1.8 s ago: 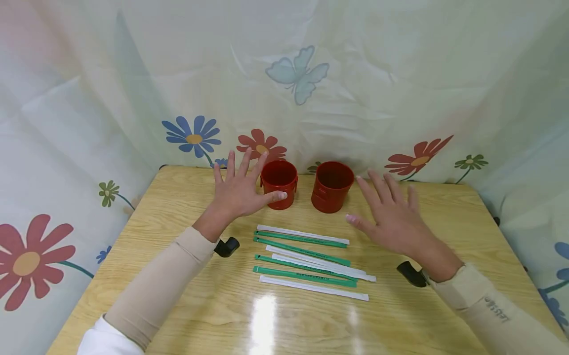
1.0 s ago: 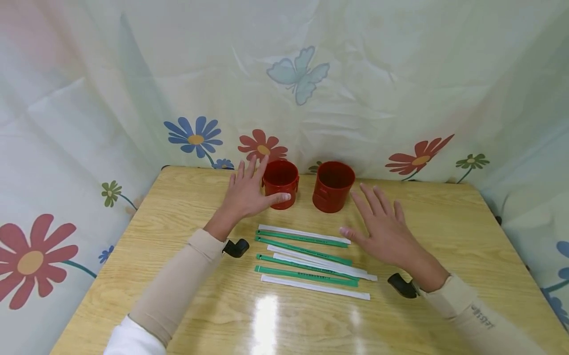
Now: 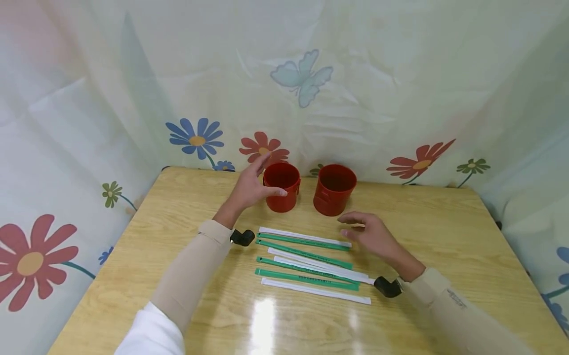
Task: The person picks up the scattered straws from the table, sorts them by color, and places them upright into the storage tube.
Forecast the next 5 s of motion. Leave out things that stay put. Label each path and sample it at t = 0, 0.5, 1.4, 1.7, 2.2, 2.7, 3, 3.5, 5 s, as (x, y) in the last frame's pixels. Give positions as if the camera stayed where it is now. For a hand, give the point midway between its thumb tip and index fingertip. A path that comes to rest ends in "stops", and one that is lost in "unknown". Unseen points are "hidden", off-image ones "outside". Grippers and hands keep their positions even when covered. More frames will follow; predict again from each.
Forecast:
white paper-wrapped straw: (305, 236) (305, 236) (304, 235) (305, 236) (307, 235) (314, 221) (326, 201) (326, 174) (290, 132)
right hand: (353, 225) (344, 228) (342, 238) (345, 242) (348, 247) (357, 241) (349, 228) (336, 209) (299, 168)

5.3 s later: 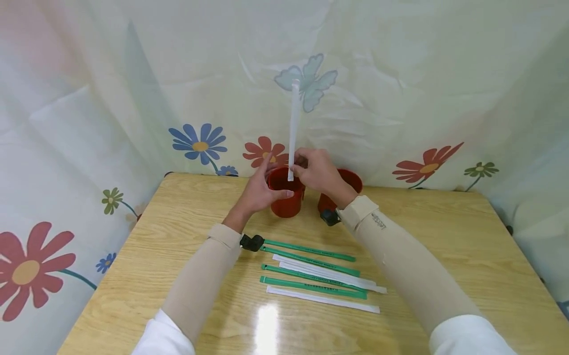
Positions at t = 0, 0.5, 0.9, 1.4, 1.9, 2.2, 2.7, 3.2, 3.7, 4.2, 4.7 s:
white paper-wrapped straw: (293, 131) (287, 133) (284, 144) (277, 169) stops
white paper-wrapped straw: (324, 270) (324, 270) (324, 270) (324, 270) (324, 270) (324, 270) (321, 266) (321, 267) (321, 270) (312, 244) (328, 201)
right hand: (303, 167) (297, 167) (296, 169) (308, 188) (345, 260) (352, 279) (352, 276) (353, 275) (352, 274) (349, 260) (346, 227)

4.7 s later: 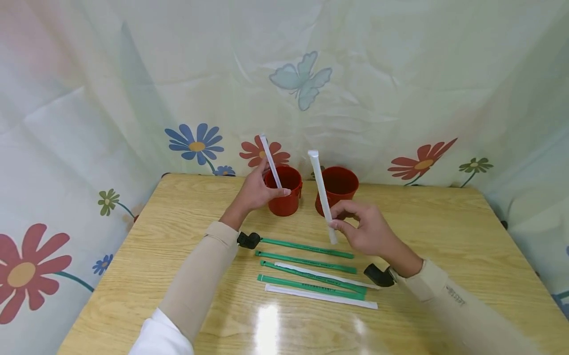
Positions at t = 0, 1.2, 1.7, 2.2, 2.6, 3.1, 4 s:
white paper-wrapped straw: (324, 198) (301, 129) (288, 138) (282, 146) (276, 168) stops
right hand: (342, 223) (311, 160) (300, 161) (297, 168) (303, 175) (327, 226) (350, 287)

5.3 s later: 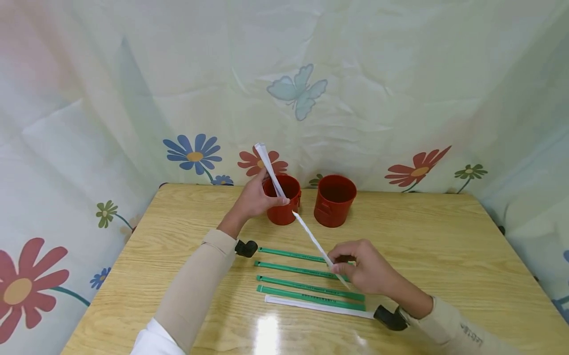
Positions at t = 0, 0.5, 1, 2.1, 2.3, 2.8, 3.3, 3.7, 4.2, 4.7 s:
white paper-wrapped straw: (322, 251) (321, 225) (319, 198) (297, 144) (293, 145) (285, 153) (274, 176) stops
right hand: (342, 269) (336, 248) (330, 222) (305, 170) (302, 169) (295, 171) (301, 174) (311, 193) (330, 245) (350, 308)

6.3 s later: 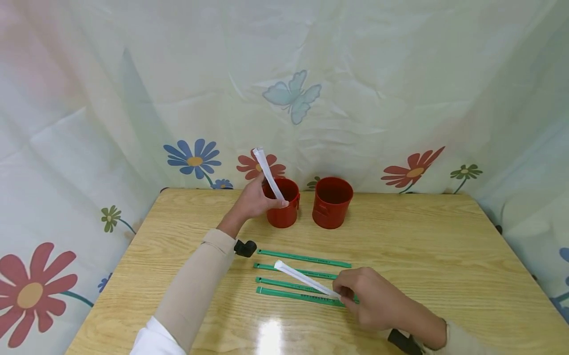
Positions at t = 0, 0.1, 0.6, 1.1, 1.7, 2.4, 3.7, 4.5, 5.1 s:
white paper-wrapped straw: (314, 284) (314, 277) (331, 233) (325, 198) (308, 158) (285, 151) (273, 177) stops
left hand: (293, 186) (293, 186) (294, 186) (294, 186) (294, 186) (294, 188) (291, 180) (297, 184) (336, 186)
right hand: (350, 301) (349, 295) (348, 256) (335, 223) (319, 187) (297, 173) (316, 227) (334, 289) (335, 301)

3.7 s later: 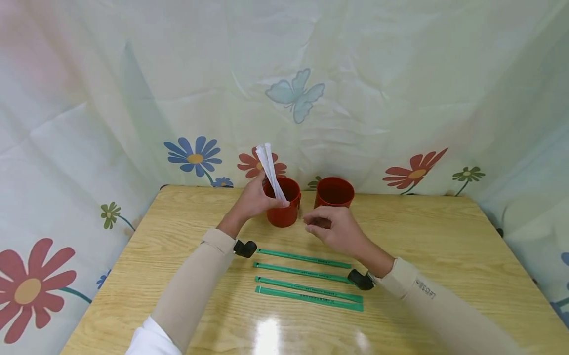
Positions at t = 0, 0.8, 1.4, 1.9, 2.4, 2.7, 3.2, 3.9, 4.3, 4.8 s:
green paper-wrapped straw: (309, 298) (309, 298) (309, 300) (310, 297) (323, 292) (332, 266) (354, 227) (369, 164) (366, 146) (354, 143)
left hand: (292, 180) (299, 184) (338, 186) (343, 185) stops
right hand: (317, 227) (334, 290) (335, 302) (339, 303) (366, 294) (364, 281) (368, 247) (372, 191) (367, 171) (360, 166)

